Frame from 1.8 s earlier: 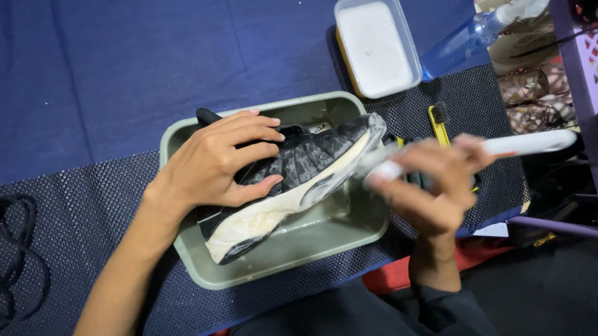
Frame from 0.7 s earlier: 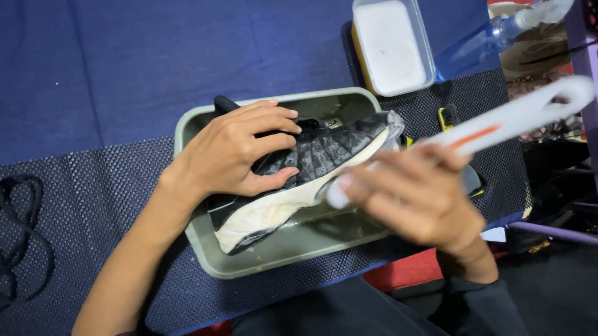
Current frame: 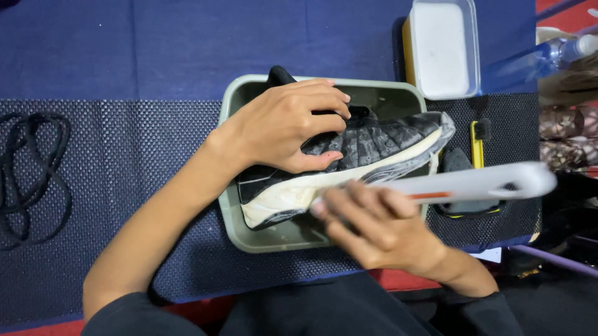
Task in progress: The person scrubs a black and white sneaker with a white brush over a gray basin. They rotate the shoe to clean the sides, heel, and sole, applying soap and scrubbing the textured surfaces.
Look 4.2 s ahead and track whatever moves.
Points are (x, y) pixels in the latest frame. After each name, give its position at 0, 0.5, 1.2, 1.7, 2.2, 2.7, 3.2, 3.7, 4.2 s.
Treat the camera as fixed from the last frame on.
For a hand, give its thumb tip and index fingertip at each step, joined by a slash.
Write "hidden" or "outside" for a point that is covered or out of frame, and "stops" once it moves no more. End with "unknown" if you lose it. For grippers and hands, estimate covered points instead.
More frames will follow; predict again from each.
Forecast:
white brush with orange stripe: (425, 192) (387, 179) (344, 186) (335, 176) (363, 225) (362, 239) (377, 236) (449, 222) (454, 231)
right hand: (323, 215)/(326, 213) (303, 202)/(299, 186) (263, 232)/(256, 221) (265, 221)/(254, 211) (318, 229)/(303, 218) (322, 225)/(311, 217) (333, 219)/(333, 207) (380, 200)/(356, 187) (387, 198)/(363, 190)

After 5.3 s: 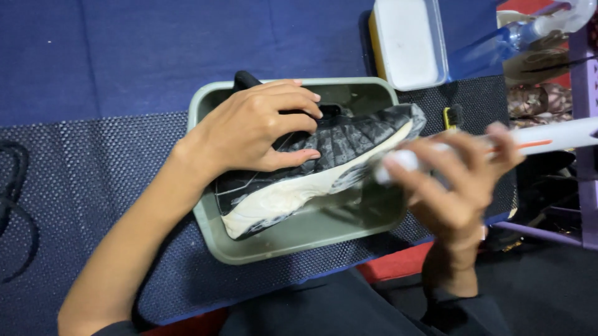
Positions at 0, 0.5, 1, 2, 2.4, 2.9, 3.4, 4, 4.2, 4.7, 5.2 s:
black and white sneaker: (312, 162) (319, 162) (326, 157) (331, 152) (342, 154) (335, 156) (339, 161) (331, 139) (332, 140) (342, 138) (351, 139)
white brush with orange stripe: (491, 149) (489, 100) (479, 92) (465, 121) (453, 135) (446, 136) (464, 135) (491, 120) (514, 98) (480, 128) (498, 132)
left hand: (319, 155)/(311, 130) (322, 157)/(319, 131) (323, 154)/(327, 128) (323, 155)/(323, 130) (325, 149)/(340, 104) (343, 223)/(370, 100) (317, 205)/(369, 130) (304, 152)/(353, 124) (306, 154)/(353, 121) (334, 143)/(367, 107) (351, 141)/(381, 103)
right hand: (388, 157)/(388, 161) (443, 111)/(437, 109) (441, 109)/(435, 96) (435, 122)/(444, 106) (424, 130)/(436, 112) (429, 139)/(440, 118) (445, 137)/(465, 122) (436, 139)/(431, 159) (446, 119)/(436, 136) (406, 182)/(392, 167) (444, 159)/(416, 163)

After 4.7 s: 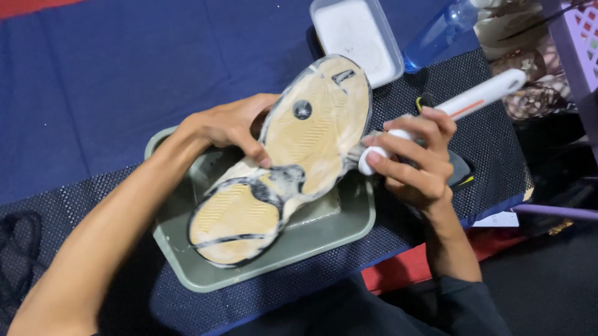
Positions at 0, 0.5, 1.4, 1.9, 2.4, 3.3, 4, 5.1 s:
black and white sneaker: (284, 161) (293, 159) (290, 162) (292, 162) (291, 166) (289, 165) (288, 171) (288, 173)
white brush with orange stripe: (437, 119) (430, 127) (412, 164) (411, 140) (422, 103) (408, 60) (378, 38) (356, 78)
left hand: (271, 168)/(308, 125) (287, 163)/(319, 119) (285, 161)/(321, 119) (288, 163)/(321, 118) (289, 165)/(322, 119) (287, 163)/(323, 106) (286, 170)/(323, 101) (280, 176)/(323, 103)
right hand: (375, 188)/(360, 175) (380, 165)/(364, 171) (337, 202)/(330, 210) (355, 173)/(342, 175) (360, 126)/(358, 132) (342, 97)/(346, 78) (304, 117)/(309, 117) (288, 162)/(282, 157)

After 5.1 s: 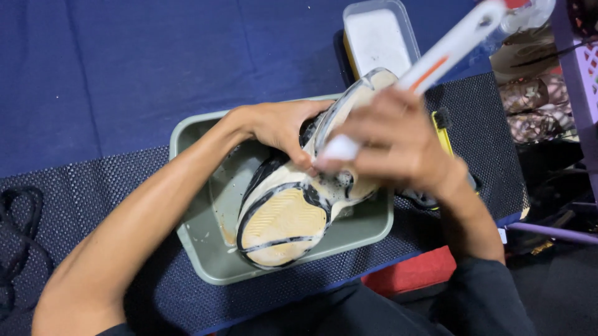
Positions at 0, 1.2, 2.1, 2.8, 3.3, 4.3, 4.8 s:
white brush with orange stripe: (411, 84) (421, 99) (484, 62) (472, 80) (473, 84) (455, 70) (421, 100)
right hand: (330, 159)/(325, 154) (350, 176)/(365, 173) (400, 134)/(395, 138) (402, 125)/(399, 117) (407, 109)/(397, 85) (381, 87)/(387, 68) (352, 154)/(356, 153)

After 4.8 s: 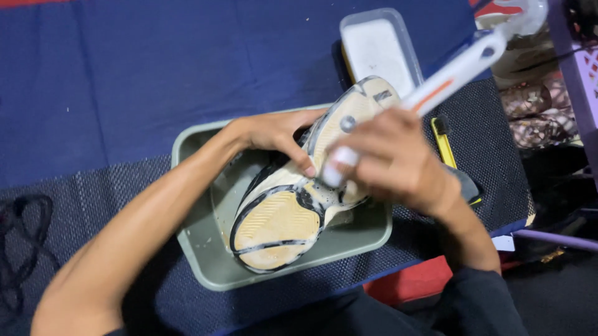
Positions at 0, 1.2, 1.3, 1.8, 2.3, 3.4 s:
white brush with orange stripe: (413, 105) (479, 123) (482, 126) (441, 101) (439, 97) (413, 73)
left hand: (312, 171)/(352, 109) (313, 164)/(355, 121) (314, 164)/(356, 124) (313, 177)/(344, 114) stops
right hand: (346, 160)/(351, 158) (439, 132)/(446, 123) (466, 134)/(476, 110) (433, 111)/(432, 69) (398, 90)/(390, 73) (386, 62)/(372, 60)

